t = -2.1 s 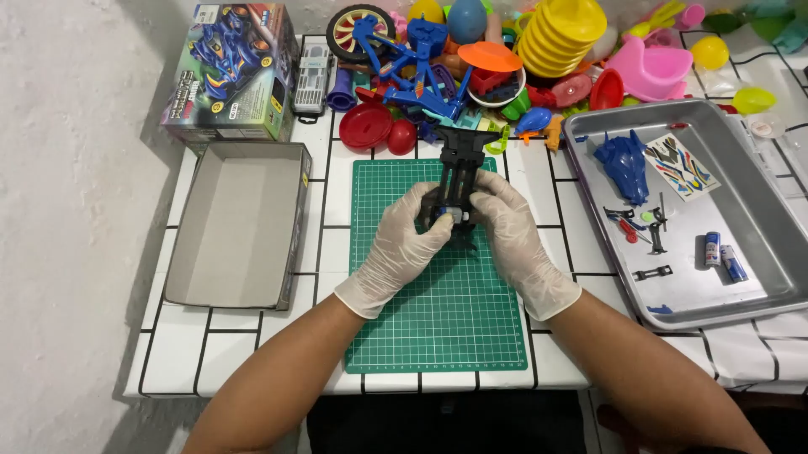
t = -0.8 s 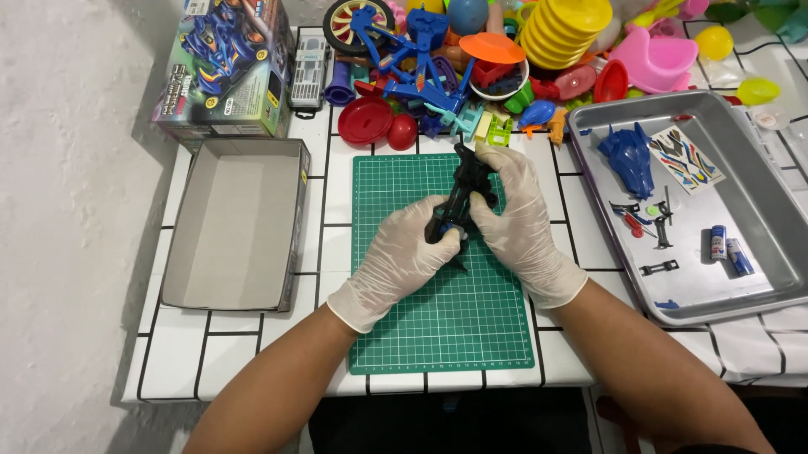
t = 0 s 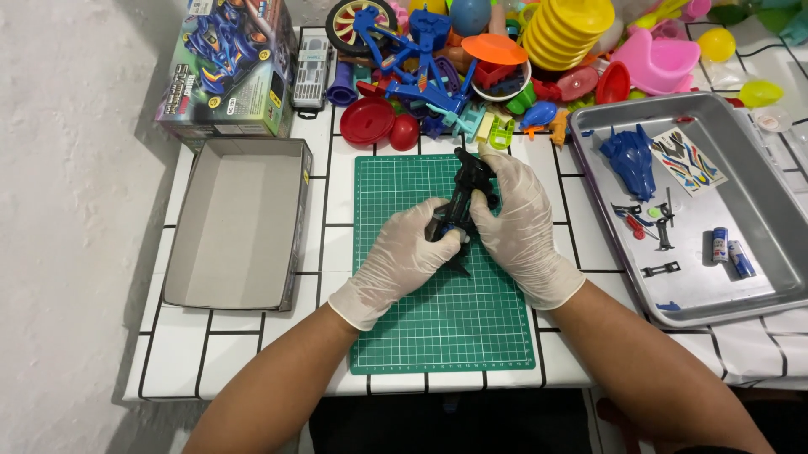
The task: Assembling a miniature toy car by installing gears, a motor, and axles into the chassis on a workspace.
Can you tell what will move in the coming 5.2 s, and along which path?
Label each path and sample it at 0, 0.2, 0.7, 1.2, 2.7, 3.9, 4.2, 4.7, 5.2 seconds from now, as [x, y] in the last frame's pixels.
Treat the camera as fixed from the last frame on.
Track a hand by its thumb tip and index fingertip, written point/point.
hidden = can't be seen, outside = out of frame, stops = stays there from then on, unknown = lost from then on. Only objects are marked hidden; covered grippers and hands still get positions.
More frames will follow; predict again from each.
black toy car chassis: [460, 208] [458, 209] [460, 209] [453, 206] [456, 186] stops
blue and white AA battery: [720, 243] [720, 243] [720, 243] [720, 243] [491, 164] [493, 181] [479, 184] [456, 188] [450, 186]
left hand: [463, 234]/[459, 213] [467, 234]/[460, 214] [459, 233]/[454, 215] [447, 221]/[449, 211] [451, 219]/[454, 189] stops
right hand: [477, 193]/[481, 155] [475, 192]/[479, 154] [483, 195]/[479, 157] [624, 179]/[619, 138] [488, 168]/[497, 137] [489, 183]/[504, 165] [478, 194]/[493, 177] [454, 207]/[459, 195] [451, 207]/[451, 190]

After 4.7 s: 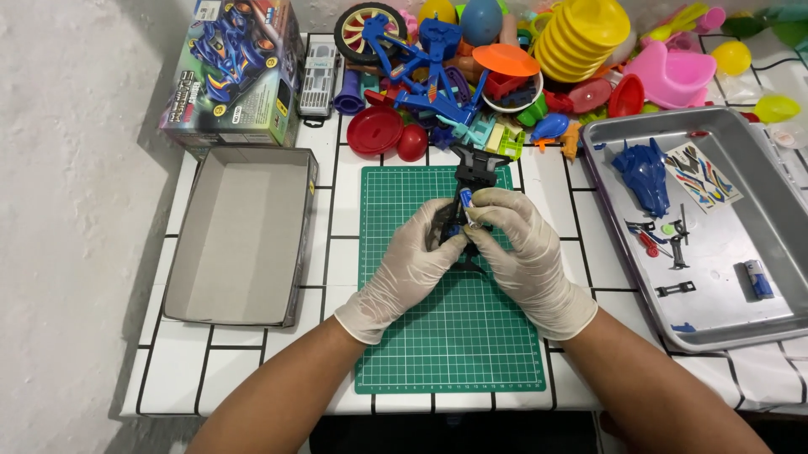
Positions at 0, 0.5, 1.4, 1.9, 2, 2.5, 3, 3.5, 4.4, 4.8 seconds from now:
black toy car chassis: [470, 209] [467, 209] [467, 209] [466, 206] [466, 206] [462, 212] [463, 212] [457, 207] [467, 231] [464, 232]
blue and white AA battery: [468, 207] [462, 205] [464, 201] [466, 198] [466, 196] [458, 205] [457, 206] [450, 199] [467, 226] [464, 229]
left hand: [469, 235]/[466, 205] [466, 233]/[462, 206] [465, 242]/[462, 217] [466, 234]/[463, 211] [466, 235]/[463, 209] [471, 217]/[463, 222] [474, 214]/[467, 223] [467, 208]/[466, 212] [487, 243]/[474, 240] [484, 239]/[470, 235]
right hand: [464, 225]/[470, 213] [462, 225]/[463, 207] [465, 219]/[495, 164] [463, 221]/[483, 173] [465, 220]/[482, 176] [458, 227]/[469, 194] [457, 228]/[467, 197] [484, 199]/[484, 181] [482, 212]/[484, 172] [484, 213]/[479, 176]

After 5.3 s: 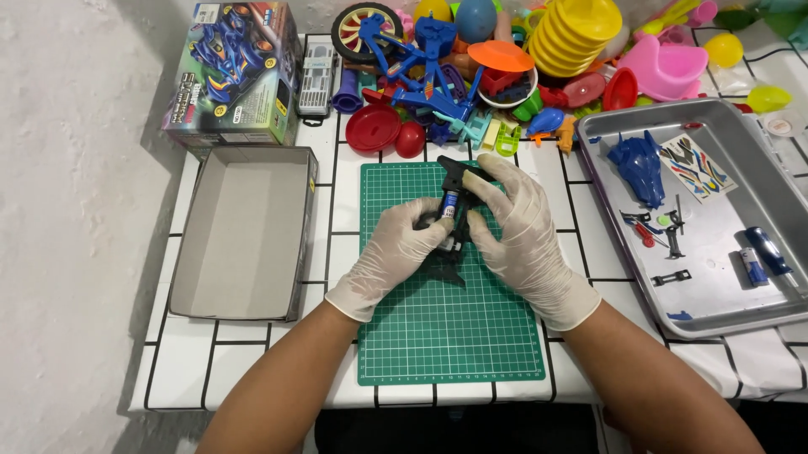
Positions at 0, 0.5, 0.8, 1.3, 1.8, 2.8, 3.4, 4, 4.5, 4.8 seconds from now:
black toy car chassis: [453, 218] [456, 221] [455, 219] [455, 220] [453, 218] [457, 216] [452, 212] [447, 202] stops
blue and white AA battery: [449, 207] [453, 210] [450, 209] [451, 213] [450, 211] [452, 207] [447, 203] [442, 193] stops
blue and white AA battery: [752, 266] [752, 266] [752, 266] [752, 266] [752, 266] [752, 266] [752, 266] [741, 260] [513, 217] [461, 192]
left hand: [463, 223]/[459, 213] [469, 226]/[468, 216] [466, 221]/[467, 215] [454, 215]/[461, 213] [451, 208]/[462, 212] [468, 220]/[465, 215] [461, 217]/[456, 214] [446, 206]/[450, 199] [447, 208]/[451, 200] [455, 206]/[451, 200]
right hand: [472, 210]/[464, 174] [471, 212]/[465, 188] [450, 228]/[449, 187] [446, 230]/[453, 186] [452, 223]/[455, 182] [473, 203]/[485, 159] [574, 188]/[578, 171] [745, 270]/[749, 267] [526, 229]/[524, 188] [470, 185]/[488, 161]

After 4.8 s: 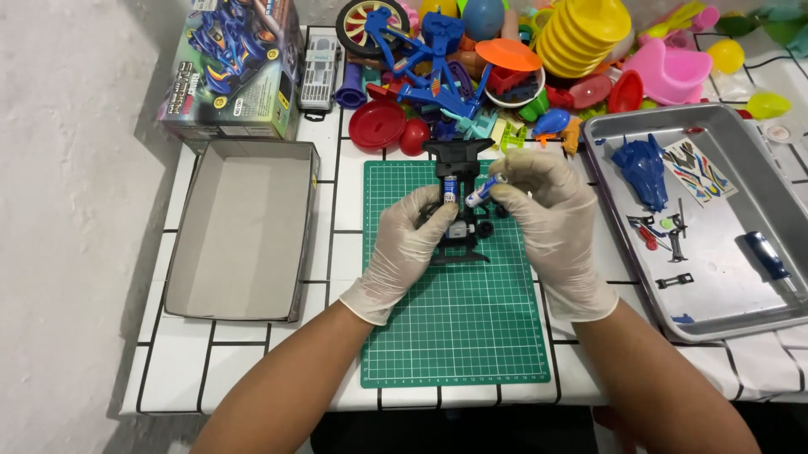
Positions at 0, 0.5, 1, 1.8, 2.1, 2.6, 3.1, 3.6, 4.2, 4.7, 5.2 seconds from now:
black toy car chassis: [457, 201] [459, 201] [461, 201] [452, 195] [458, 197] [461, 201] [459, 201] [460, 201] [465, 211] [468, 224] [469, 229]
blue and white AA battery: [449, 193] [452, 194] [454, 196] [445, 188] [451, 192] [455, 195] [453, 195] [454, 199] [458, 210] [462, 218] [464, 221]
blue and white AA battery: [484, 190] [465, 201] [465, 199] [513, 173] [488, 187] [470, 196] [466, 196] [461, 202] [471, 208] [471, 218] [473, 221]
left hand: [466, 205]/[462, 198] [467, 207]/[461, 196] [474, 209]/[467, 202] [458, 199]/[453, 195] [468, 206]/[462, 200] [470, 208]/[466, 199] [468, 204]/[464, 199] [466, 207]/[461, 202] [479, 224]/[471, 214] [486, 233]/[473, 228] [491, 238]/[481, 233]
right hand: [485, 184]/[504, 160] [467, 196]/[474, 180] [462, 205]/[477, 174] [508, 187]/[505, 163] [481, 199]/[501, 162] [457, 205]/[479, 182] [460, 201]/[477, 177] [468, 200]/[473, 177] [463, 215]/[469, 196] [482, 202]/[483, 197] [476, 205]/[479, 205]

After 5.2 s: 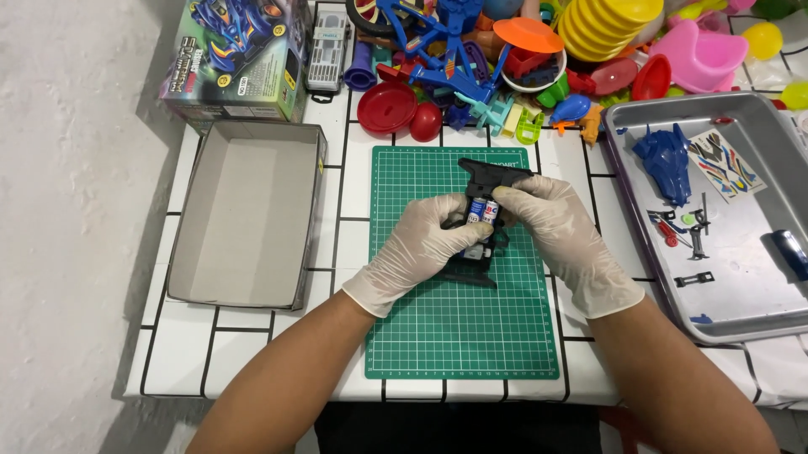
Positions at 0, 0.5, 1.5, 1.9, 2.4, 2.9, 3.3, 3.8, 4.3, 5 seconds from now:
black toy car chassis: [481, 221] [481, 222] [481, 220] [481, 220] [480, 222] [480, 221] [480, 221] [480, 220] [480, 219] [461, 207]
blue and white AA battery: [476, 213] [476, 214] [475, 213] [475, 211] [474, 213] [474, 213] [473, 213] [474, 213] [473, 210] [455, 196]
blue and white AA battery: [489, 214] [488, 215] [489, 214] [489, 214] [488, 215] [488, 215] [487, 214] [488, 214] [488, 211] [469, 197]
left hand: [505, 231]/[493, 226] [507, 233]/[492, 230] [502, 232]/[492, 223] [508, 233]/[495, 225] [503, 233]/[490, 226] [505, 233]/[491, 226] [502, 232]/[489, 227] [508, 233]/[495, 226] [509, 232]/[494, 223] [489, 208]/[474, 201]
right hand: [489, 196]/[492, 197] [489, 197]/[490, 194] [496, 192]/[494, 193] [494, 190]/[495, 189] [491, 194]/[498, 198] [490, 192]/[498, 196] [489, 192]/[494, 196] [490, 191]/[494, 199] [493, 187]/[491, 188] [474, 204]/[473, 176]

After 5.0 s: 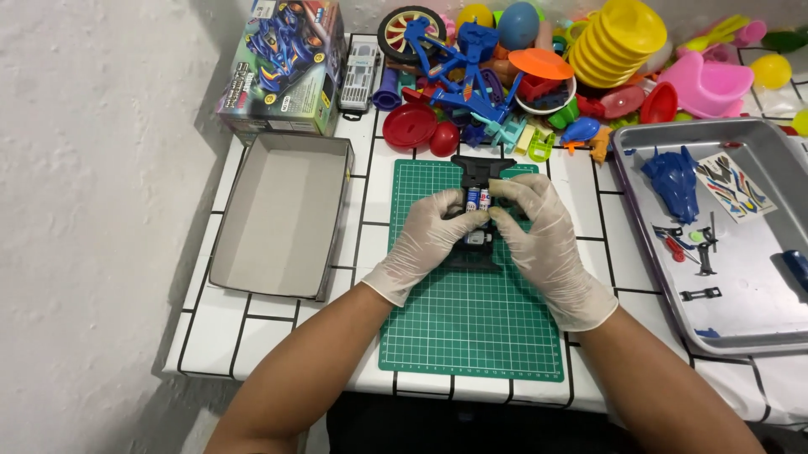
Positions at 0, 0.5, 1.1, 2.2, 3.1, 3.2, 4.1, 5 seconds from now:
blue and white AA battery: [485, 203] [489, 207] [527, 200] hidden hidden hidden hidden hidden
left hand: [503, 213]/[489, 207] [497, 207]/[491, 206] [491, 203]/[486, 202] [483, 201]/[481, 205] [463, 188]/[444, 212] [462, 188]/[447, 212] [462, 190]/[452, 212] [463, 191]/[464, 206]
right hand: [490, 210]/[489, 184] [482, 212]/[491, 190] [527, 194]/[521, 171] [478, 210]/[487, 207] [752, 248]/[769, 243] [744, 234]/[730, 240] [782, 243]/outside [797, 251]/outside

